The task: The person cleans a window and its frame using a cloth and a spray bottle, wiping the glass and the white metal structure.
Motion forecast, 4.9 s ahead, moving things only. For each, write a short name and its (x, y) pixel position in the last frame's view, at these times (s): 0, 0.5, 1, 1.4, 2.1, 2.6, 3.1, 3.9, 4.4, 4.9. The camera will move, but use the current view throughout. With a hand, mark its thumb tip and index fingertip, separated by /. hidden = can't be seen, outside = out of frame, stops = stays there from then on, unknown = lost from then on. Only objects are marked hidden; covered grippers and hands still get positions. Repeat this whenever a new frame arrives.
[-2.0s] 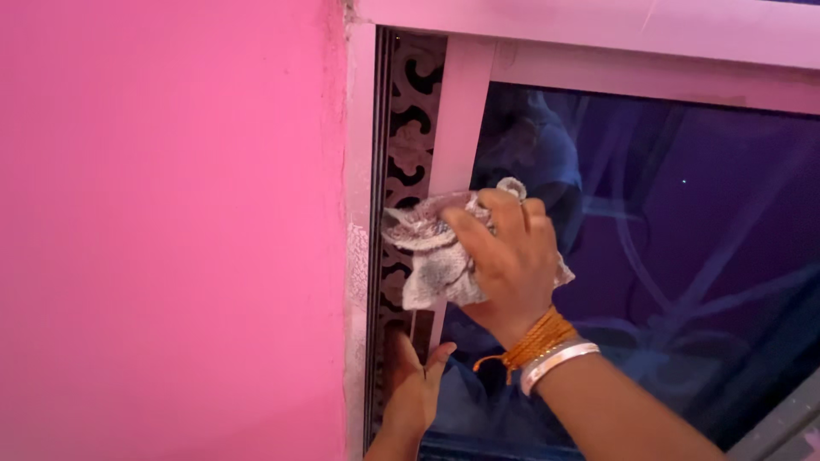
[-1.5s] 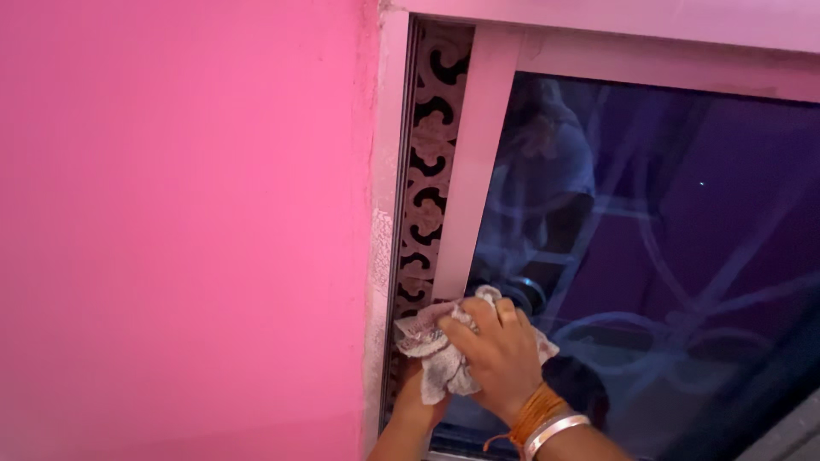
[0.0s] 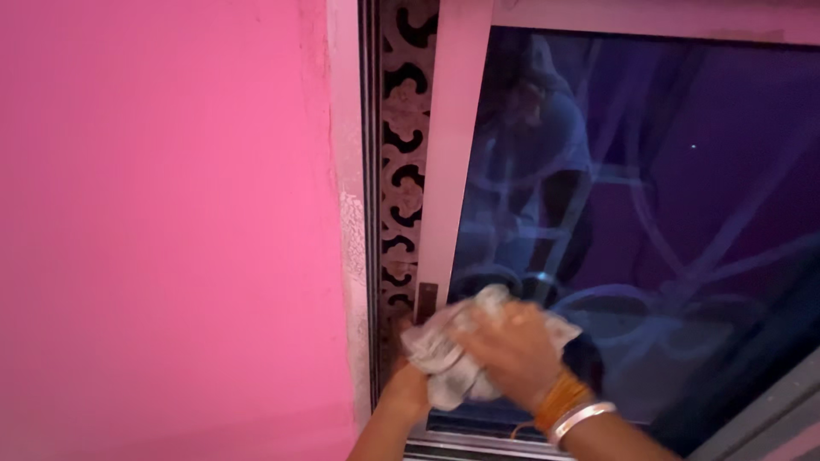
off-white cleaning cloth: (471, 348) (483, 365) (566, 276) (550, 375) (586, 355) (706, 288) (640, 365) (710, 359) (709, 374) (788, 303)
left hand: (455, 342)/(425, 312) (448, 344)/(401, 311) (435, 341)/(402, 324) (510, 314)/(509, 290) (567, 265)/(569, 213) (562, 264)/(564, 212) (561, 263)/(561, 209) (565, 262)/(562, 209) (563, 259)/(559, 205) (558, 261)/(556, 207)
right hand: (469, 340)/(454, 320) (485, 359)/(468, 343) (546, 275)/(575, 248) (535, 372)/(523, 360) (598, 343)/(595, 328) (685, 285)/(708, 268) (643, 350)/(647, 337) (689, 349)/(718, 335) (691, 366)/(723, 351) (729, 304)/(774, 285)

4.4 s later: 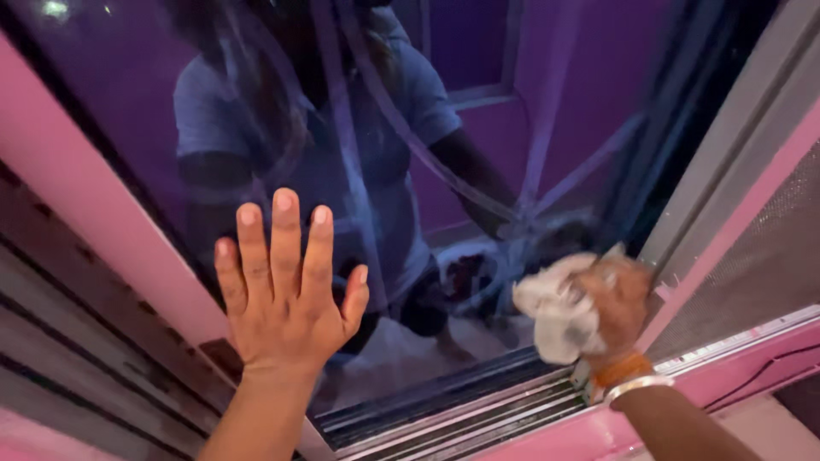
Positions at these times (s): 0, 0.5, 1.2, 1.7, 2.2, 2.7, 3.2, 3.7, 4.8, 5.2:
off-white cleaning cloth: (568, 305) (601, 215) (568, 317) (551, 349) (526, 270) (488, 372) (448, 342) (460, 329) (430, 372) (435, 348)
left hand: (357, 264)/(320, 206) (354, 267)/(319, 209) (353, 264)/(317, 208) (353, 268)/(317, 212) (356, 263)/(322, 205) (415, 312)/(411, 255) (401, 309)/(397, 251) (390, 304)/(393, 248) (383, 290)/(393, 241) (382, 288)/(392, 239)
right hand: (552, 303)/(572, 278) (555, 234)/(583, 201) (539, 302)/(562, 268) (540, 314)/(558, 283) (486, 272)/(506, 233) (477, 375)/(484, 344) (439, 339)/(442, 321) (447, 330)/(459, 300) (435, 361)/(427, 349) (417, 353)/(435, 321)

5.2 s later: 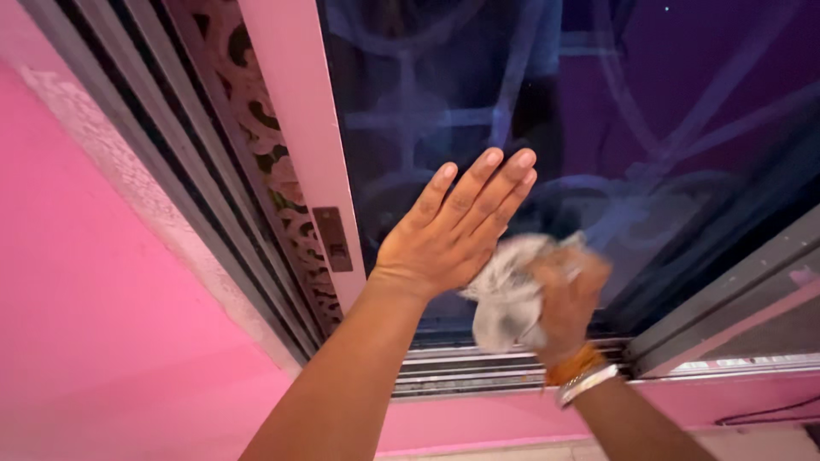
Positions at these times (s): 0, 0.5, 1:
off-white cleaning cloth: (516, 291) (482, 324) (465, 248)
left hand: (490, 216)/(522, 167) (480, 225)/(510, 178) (396, 213)/(298, 175)
right hand: (495, 291)/(525, 265) (493, 318)/(486, 308) (438, 271)/(465, 235)

